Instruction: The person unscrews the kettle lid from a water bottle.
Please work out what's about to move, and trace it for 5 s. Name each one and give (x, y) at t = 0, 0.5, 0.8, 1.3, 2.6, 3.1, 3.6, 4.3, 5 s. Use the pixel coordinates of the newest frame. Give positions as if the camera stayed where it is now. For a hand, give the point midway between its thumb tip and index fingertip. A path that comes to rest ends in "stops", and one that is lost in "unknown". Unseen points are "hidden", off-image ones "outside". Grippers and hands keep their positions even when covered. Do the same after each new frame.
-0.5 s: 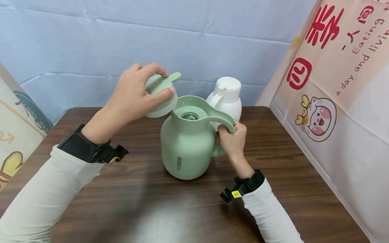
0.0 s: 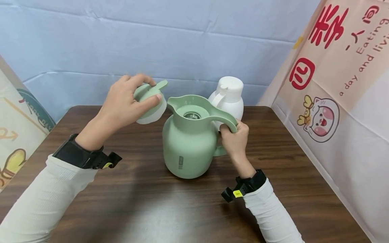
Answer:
green and white kettle lid: (150, 103) (139, 113) (134, 118) (129, 128) (127, 148) (127, 149) (129, 151) stops
left hand: (161, 90) (149, 101) (145, 106) (140, 117) (141, 138) (141, 140) (142, 140) (142, 132) (145, 146)

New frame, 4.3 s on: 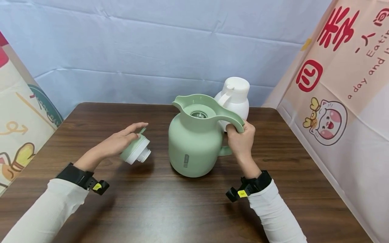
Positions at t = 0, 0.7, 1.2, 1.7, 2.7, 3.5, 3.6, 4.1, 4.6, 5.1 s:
green and white kettle lid: (136, 148) (137, 150) (140, 153) (143, 154) (141, 155) stops
left hand: (149, 129) (151, 144) (148, 140) (143, 143) (139, 147) (139, 154) (139, 153) (140, 152) (142, 153) (145, 153)

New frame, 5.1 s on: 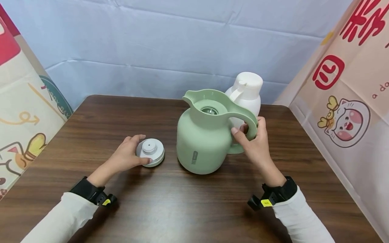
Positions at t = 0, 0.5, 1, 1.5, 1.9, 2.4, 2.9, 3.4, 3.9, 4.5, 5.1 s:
green and white kettle lid: (151, 153) (151, 152) (152, 152) (152, 147) (152, 139) (152, 132) (150, 126) (150, 122) (149, 118) stops
green kettle: (205, 136) (206, 135) (205, 136) (202, 131) (198, 124) (195, 117) (190, 109) (186, 102) (185, 99) (184, 96) (184, 96)
left hand: (152, 148) (153, 150) (153, 150) (153, 144) (154, 137) (154, 131) (153, 124) (151, 120) (152, 117) (151, 114) (152, 111)
right hand: (245, 127) (241, 137) (242, 138) (235, 133) (229, 127) (224, 119) (217, 109) (211, 103) (208, 100) (206, 97) (207, 96)

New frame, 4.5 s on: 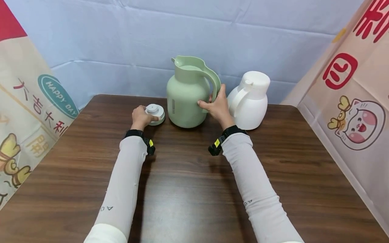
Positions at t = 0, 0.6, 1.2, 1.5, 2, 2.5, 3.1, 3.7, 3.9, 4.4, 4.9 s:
white kettle: (249, 104) (249, 104) (249, 104) (249, 104) (249, 104) (247, 105) (247, 105) (248, 105) (248, 105) (246, 107) (246, 111)
left hand: (157, 113) (157, 110) (163, 107) (167, 109) (173, 114) (183, 122) (191, 133) (191, 135) (190, 135) (190, 139) (188, 144)
right hand: (211, 97) (212, 95) (216, 95) (221, 97) (235, 101) (243, 102) (236, 102) (244, 101) (245, 101) (246, 107) (247, 112)

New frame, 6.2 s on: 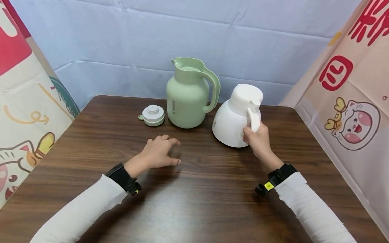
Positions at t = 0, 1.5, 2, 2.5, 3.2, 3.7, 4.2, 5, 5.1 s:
white kettle: (237, 119) (228, 130) (225, 132) (223, 134) (216, 139) (210, 142) (206, 143) stops
white kettle lid: (248, 94) (237, 104) (235, 105) (233, 107) (224, 112) (217, 115) (212, 115) stops
left hand: (185, 153) (177, 150) (177, 150) (184, 148) (188, 145) (189, 143) (190, 138) (197, 126) (198, 123)
right hand: (250, 130) (251, 144) (251, 145) (250, 148) (246, 152) (242, 153) (239, 151) stops

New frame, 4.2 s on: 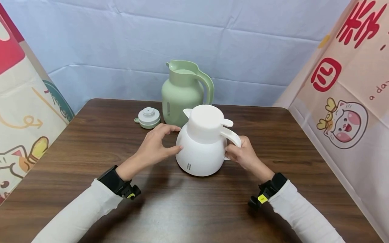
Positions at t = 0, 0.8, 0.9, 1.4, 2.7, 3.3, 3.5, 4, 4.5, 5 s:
left hand: (185, 139) (192, 127) (193, 125) (204, 118) (218, 121) (222, 122) (222, 121) (224, 120) (223, 118) (224, 114)
right hand: (234, 151) (231, 149) (232, 149) (230, 148) (229, 148) (228, 144) (228, 144) stops

